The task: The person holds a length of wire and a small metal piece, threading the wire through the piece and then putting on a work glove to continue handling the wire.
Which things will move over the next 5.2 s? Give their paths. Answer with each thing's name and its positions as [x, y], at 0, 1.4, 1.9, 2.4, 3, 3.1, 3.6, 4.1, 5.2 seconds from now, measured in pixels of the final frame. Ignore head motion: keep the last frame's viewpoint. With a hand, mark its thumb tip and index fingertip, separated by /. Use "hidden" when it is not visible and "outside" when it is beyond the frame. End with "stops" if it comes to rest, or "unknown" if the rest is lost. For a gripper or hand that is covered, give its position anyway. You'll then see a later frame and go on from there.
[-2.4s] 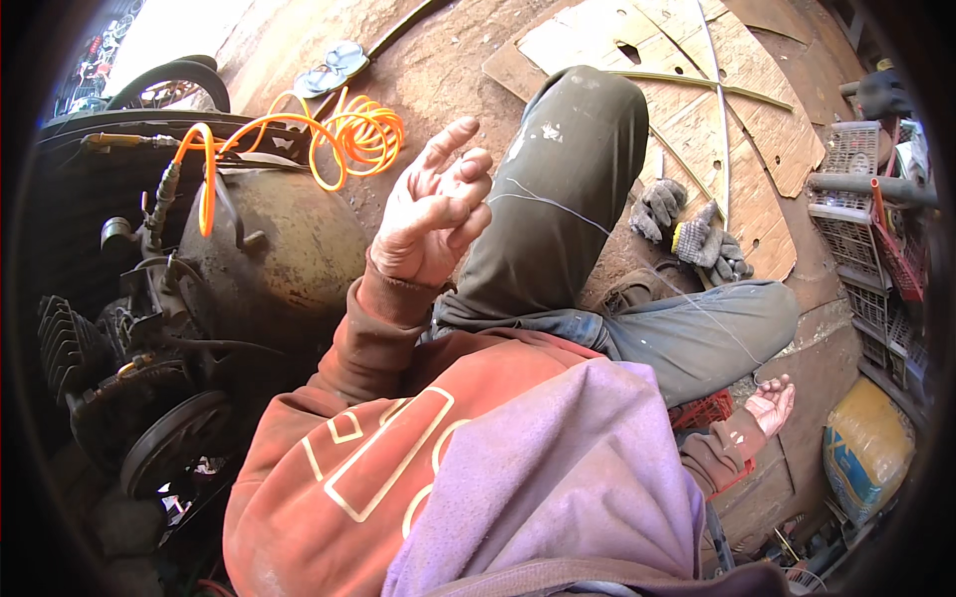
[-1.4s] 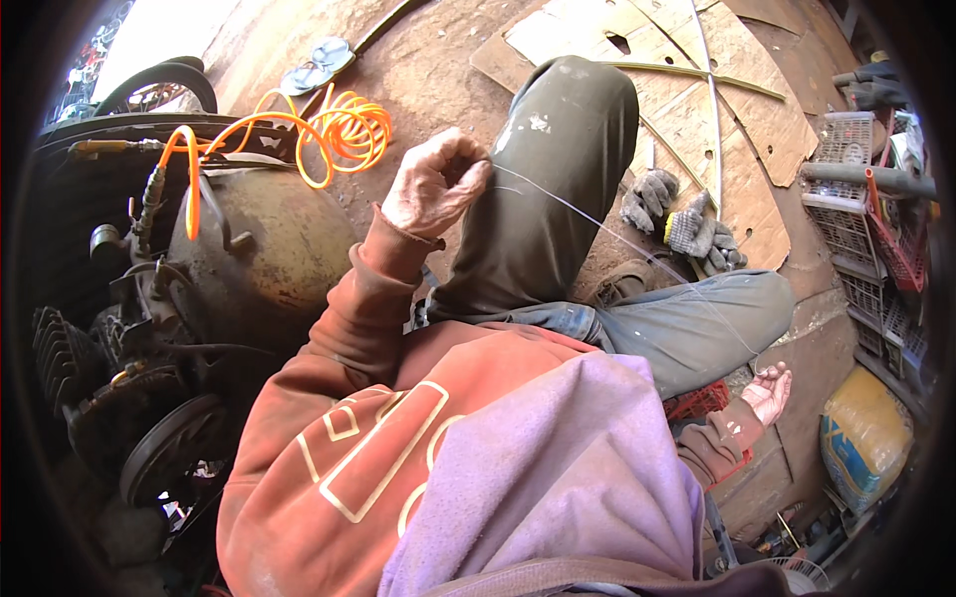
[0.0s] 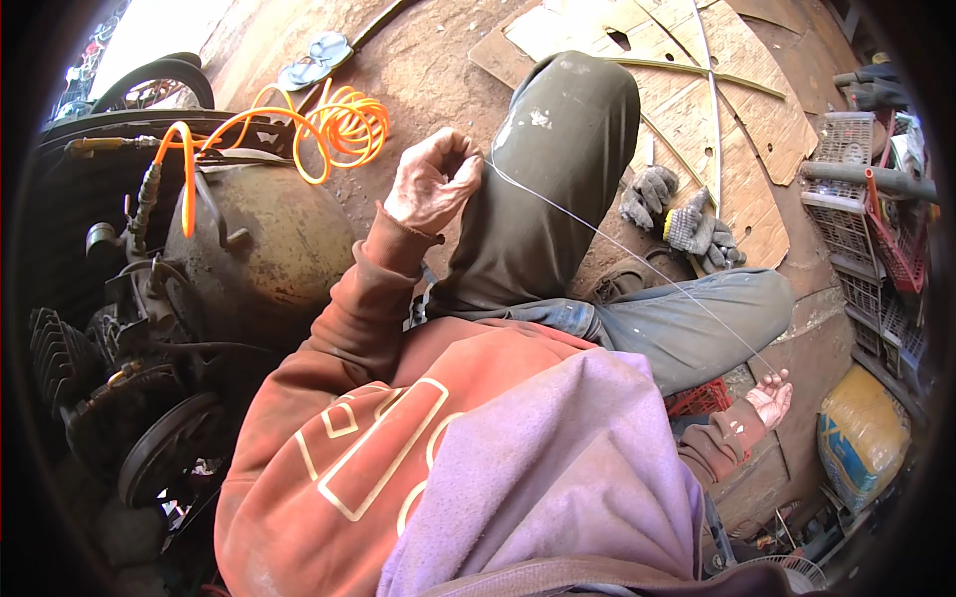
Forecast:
thin silver wire: [635, 257] [641, 254] [640, 256] [706, 270] [695, 211] [698, 217] [746, 256] hidden hidden
grey knit work glove with yellow cuff: [648, 196] [648, 196] [648, 196] [648, 196] [648, 196] [646, 190] [689, 196] [725, 207] [710, 221]
left hand: [475, 163]/[472, 163] [481, 153]/[482, 155] [476, 143]/[478, 126] [602, 98]/[610, 64] [587, 183]/[588, 172] [593, 198]/[590, 181] [627, 124]/[633, 135] [639, 125]/[631, 136] [629, 169]/[638, 170]
right hand: [786, 385]/[789, 383] [788, 376]/[793, 377] [789, 378]/[797, 372] [859, 309]/[865, 300] [828, 248]/[822, 254] [825, 240]/[816, 250] [782, 215]/[778, 201] [709, 192]/[709, 181] [620, 191]/[625, 194]

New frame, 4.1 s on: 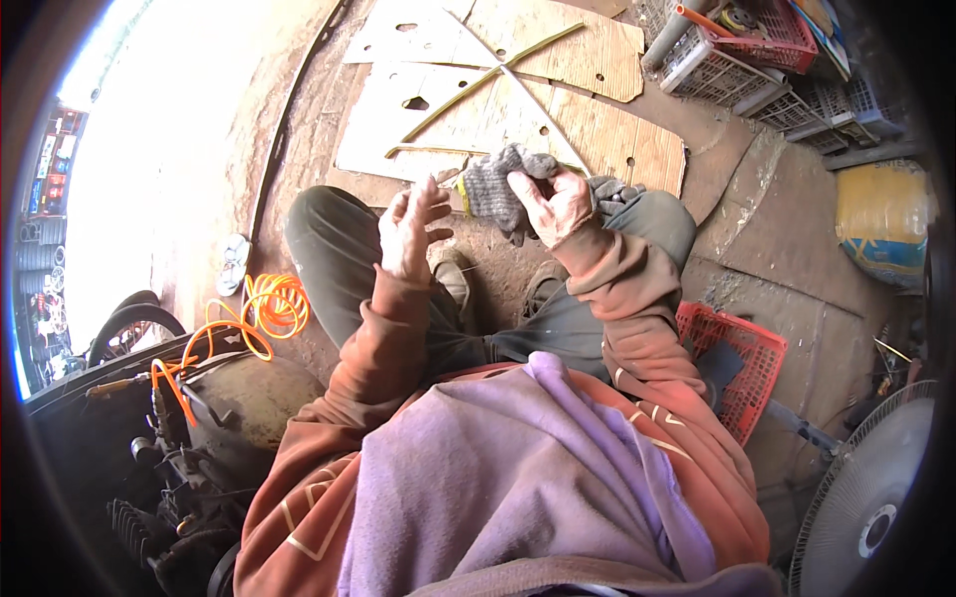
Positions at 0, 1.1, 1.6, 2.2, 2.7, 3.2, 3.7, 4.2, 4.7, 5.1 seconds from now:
thin silver wire: hidden hidden hidden hidden hidden hidden hidden [567, 281] [543, 315] [535, 310]
grey knit work glove with yellow cuff: [500, 190] [492, 213] [471, 211] [458, 202] [434, 189] [429, 205] [599, 226] [457, 264] [472, 252] [477, 256]
left hand: [424, 180]/[438, 187] [452, 212]/[465, 205] [427, 217]/[453, 206] [451, 168]/[489, 156] [414, 147]/[449, 122] [399, 151]/[483, 124] [618, 203]/[615, 202] [483, 203]/[527, 204] [493, 222]/[525, 204] [493, 226]/[518, 211]
right hand: [514, 178]/[513, 168] [444, 239]/[449, 238] [436, 257]/[440, 256] [416, 285]/[424, 286] [421, 292]/[431, 293] [475, 276]/[483, 281] [644, 238]/[649, 222] [609, 254]/[602, 241] [593, 244]/[578, 228] [591, 245]/[577, 231]

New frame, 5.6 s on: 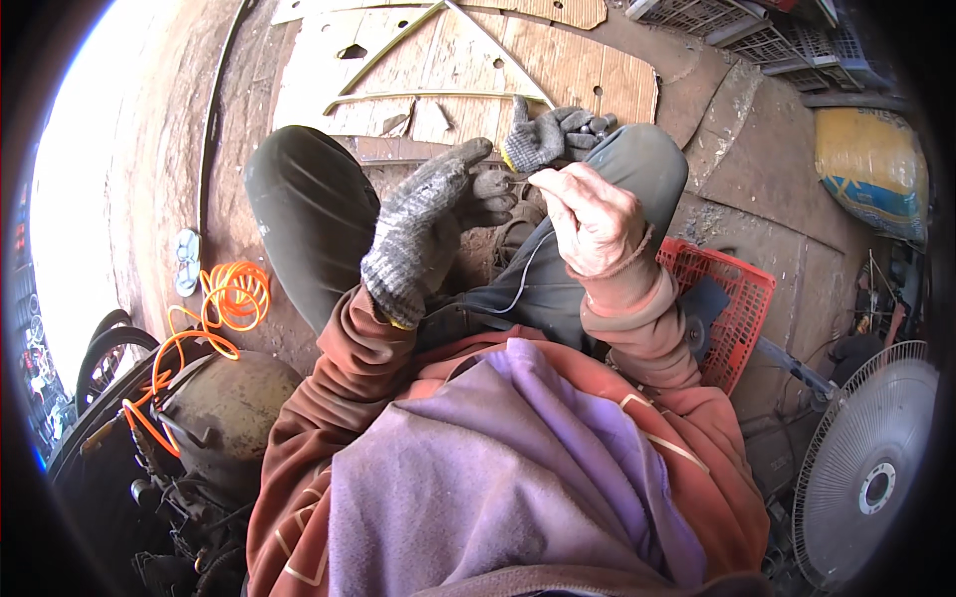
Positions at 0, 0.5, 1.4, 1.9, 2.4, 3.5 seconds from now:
thin silver wire: [518, 293] [468, 284] [469, 315] [526, 190] [626, 178] [634, 178]
grey knit work glove with yellow cuff: [429, 224] [428, 227] [425, 237] [408, 232] [414, 229] [396, 237]
small metal piece: [505, 182] [498, 195] [479, 195] [470, 196] [496, 206] [461, 197]
left hand: [454, 182]/[478, 155] [471, 190]/[485, 148] [481, 197]/[480, 171] [450, 189]/[463, 157] [485, 202]/[474, 161] [438, 192]/[455, 167]
right hand: [559, 189]/[544, 177] [530, 193]/[518, 188] [515, 190]/[515, 178] [670, 143]/[663, 132] [823, 150]/[817, 143] [854, 187]/[844, 196]

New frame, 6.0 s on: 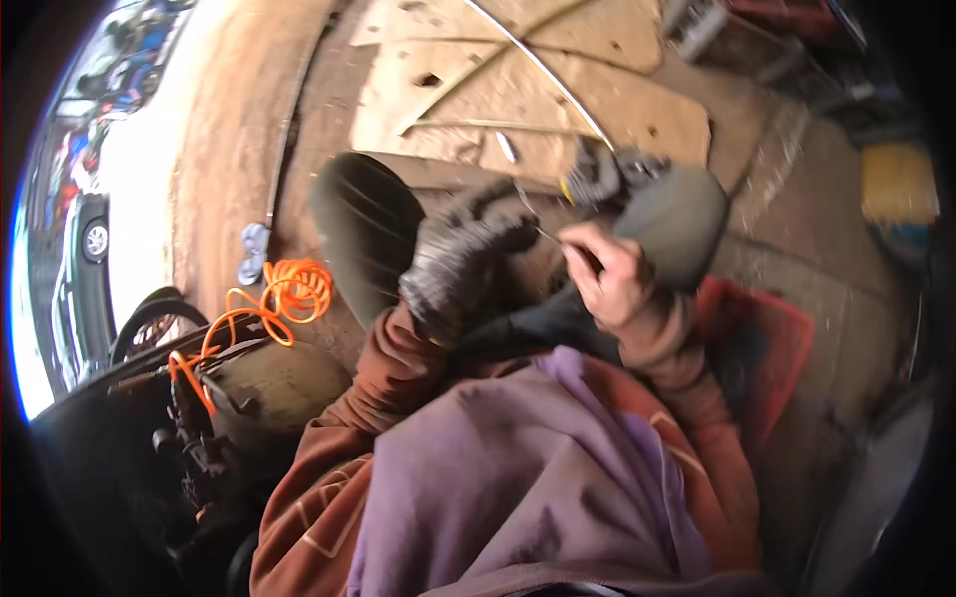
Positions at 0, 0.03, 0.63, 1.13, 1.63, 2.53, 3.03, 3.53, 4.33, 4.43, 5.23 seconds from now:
thin silver wire: [544, 233] [549, 236] [554, 237] [547, 214] [552, 238] [656, 223] [724, 207] [723, 225] [720, 235] [718, 237] [640, 239]
grey knit work glove with yellow cuff: [456, 257] [462, 257] [466, 255] [478, 257] [484, 261] [434, 261] [424, 255] [450, 264] [463, 270] [460, 271] [445, 266]
small metal piece: hidden hidden [546, 228] [553, 233] [534, 236] [502, 240] hidden hidden hidden hidden [509, 242]
left hand: [528, 221]/[519, 189] [527, 222]/[517, 190] [528, 222]/[517, 189] [543, 230]/[524, 187] [550, 249]/[541, 192] [491, 236]/[492, 213] [480, 229]/[481, 198] [508, 243]/[507, 204] [528, 256]/[520, 209] [528, 256]/[521, 212] [498, 236]/[492, 208]
right hand: [577, 241]/[571, 231] [577, 243]/[571, 234] [579, 250]/[575, 242] [568, 249]/[565, 245] [566, 252]/[565, 236] [839, 213]/[835, 236] [844, 243]/[847, 232] [570, 267]/[565, 257] [548, 269]/[543, 247] [552, 258]/[551, 244] [817, 221]/[817, 213]

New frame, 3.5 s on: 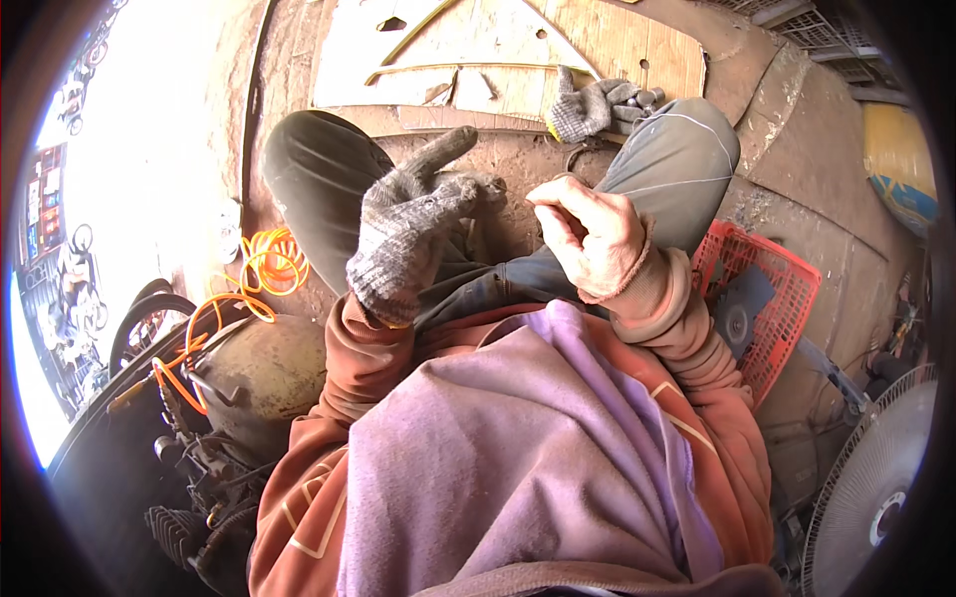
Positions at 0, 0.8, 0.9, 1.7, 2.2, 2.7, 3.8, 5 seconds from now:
thin silver wire: [724, 155] [721, 167] [719, 169] [627, 174] [657, 175] [667, 175] [759, 163] [539, 174]
left hand: [470, 193]/[469, 148] [498, 204]/[485, 152] [498, 204]/[486, 155] [463, 185]/[456, 154] [458, 181]/[449, 148] [463, 181]/[453, 151] [464, 179]/[458, 152] [481, 186]/[477, 151]
right hand: [548, 211]/[540, 201] [523, 216]/[514, 192] [526, 204]/[522, 188] [831, 157]/[831, 148] [885, 194]/[883, 196] [893, 204]/[889, 220] [877, 190]/[877, 192] [566, 219]/[559, 209]

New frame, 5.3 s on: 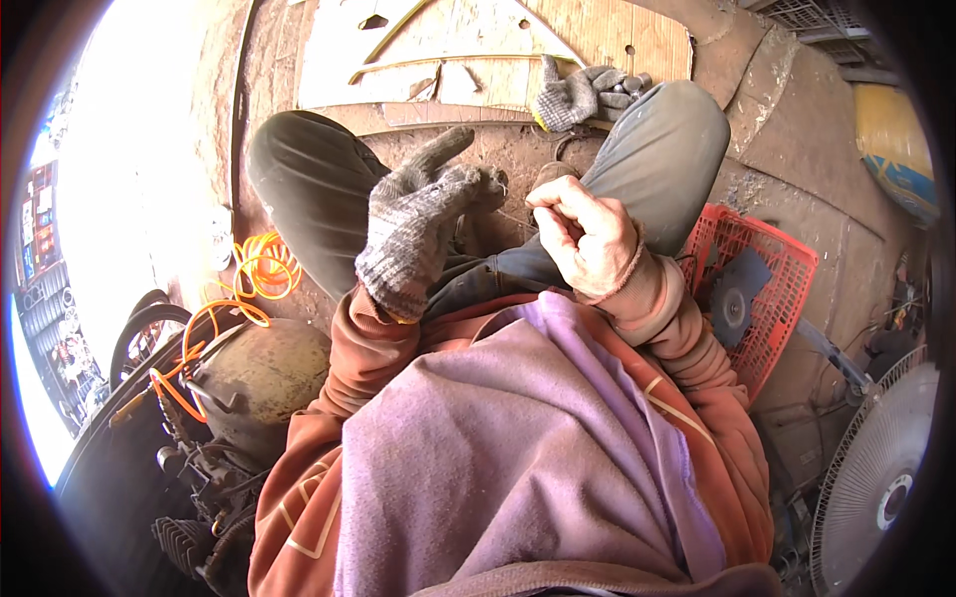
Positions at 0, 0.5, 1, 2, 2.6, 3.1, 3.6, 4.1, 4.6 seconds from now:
thin silver wire: [529, 194] [517, 189] [517, 193] [562, 174] [647, 158] [670, 166] [599, 169] [510, 179] [507, 176]
small metal piece: hidden [502, 181] [509, 187] [500, 203] [488, 191] [482, 186] [485, 187] [504, 189] [511, 186]
left hand: [472, 175]/[466, 143] [477, 178]/[470, 143] [498, 184]/[476, 142] [489, 201]/[475, 157] [473, 191]/[461, 154] [468, 188]/[459, 151] [469, 182]/[461, 148] [483, 187]/[477, 143] [488, 183]/[480, 141]
right hand: [545, 210]/[536, 201] [538, 203]/[532, 196] [528, 203]/[525, 201] [674, 123]/[656, 121] [870, 153]/[869, 151] [906, 191]/[903, 208] [774, 148]/[776, 138] [568, 205]/[557, 196] [555, 203]/[548, 198]

